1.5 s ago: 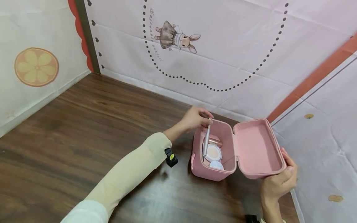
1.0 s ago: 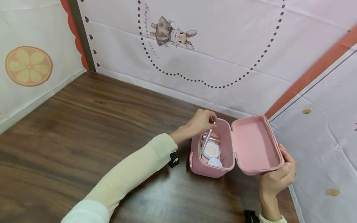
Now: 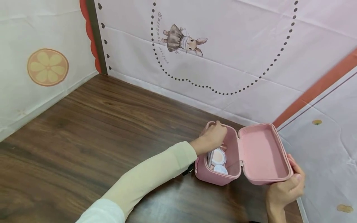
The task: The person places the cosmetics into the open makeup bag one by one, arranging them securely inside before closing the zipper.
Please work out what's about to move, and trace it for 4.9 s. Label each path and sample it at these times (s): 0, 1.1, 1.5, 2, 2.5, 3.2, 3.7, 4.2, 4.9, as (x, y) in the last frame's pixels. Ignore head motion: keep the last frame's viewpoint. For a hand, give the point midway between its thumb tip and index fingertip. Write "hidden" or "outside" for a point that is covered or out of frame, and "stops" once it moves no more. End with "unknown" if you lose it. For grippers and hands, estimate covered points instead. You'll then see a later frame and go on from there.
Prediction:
slim silver makeup pencil: (211, 157) (209, 165) (209, 165) (208, 160) (208, 160) (208, 160) hidden hidden hidden
left hand: (222, 141) (223, 146) (223, 145) (223, 140) (213, 139) unknown
right hand: (294, 167) (294, 167) (294, 168) (294, 168) (295, 168) (292, 166) (288, 163) (276, 155) (248, 152)

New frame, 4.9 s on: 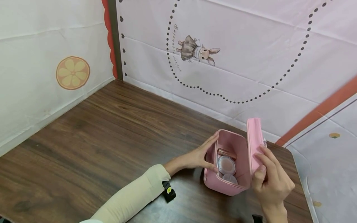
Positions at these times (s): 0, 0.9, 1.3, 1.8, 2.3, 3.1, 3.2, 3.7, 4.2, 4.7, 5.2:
right hand: (260, 160) (226, 162) (222, 164) (219, 166) (262, 170) (252, 182) (251, 182) (250, 183) (251, 188) (251, 186) (255, 191)

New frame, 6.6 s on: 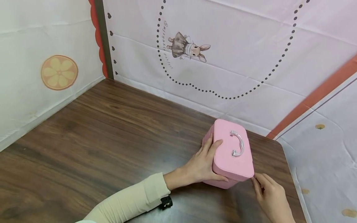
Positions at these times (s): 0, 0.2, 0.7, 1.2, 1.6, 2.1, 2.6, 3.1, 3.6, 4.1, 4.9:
right hand: (250, 179) (249, 186) (245, 191) (241, 191) (244, 193) (244, 193) (246, 193) (247, 193) (250, 192) stops

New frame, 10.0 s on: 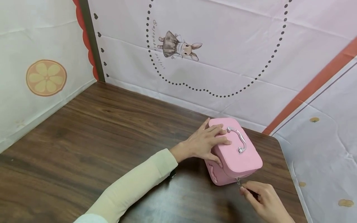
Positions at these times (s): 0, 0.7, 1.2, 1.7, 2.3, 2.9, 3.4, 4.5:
left hand: (223, 155) (225, 154) (227, 155) (229, 155) (230, 154) (230, 151) (226, 147) (228, 147)
right hand: (240, 195) (242, 194) (241, 194) (241, 194) (241, 190) (243, 189) (242, 190) (243, 187)

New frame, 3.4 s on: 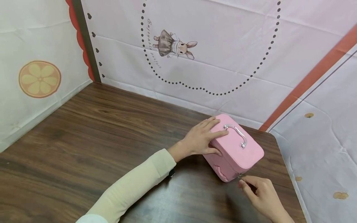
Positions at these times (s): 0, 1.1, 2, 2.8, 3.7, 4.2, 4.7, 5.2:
left hand: (223, 144) (225, 145) (226, 145) (227, 145) (228, 146) stops
right hand: (239, 187) (240, 183) (240, 180) (239, 178) (240, 175) stops

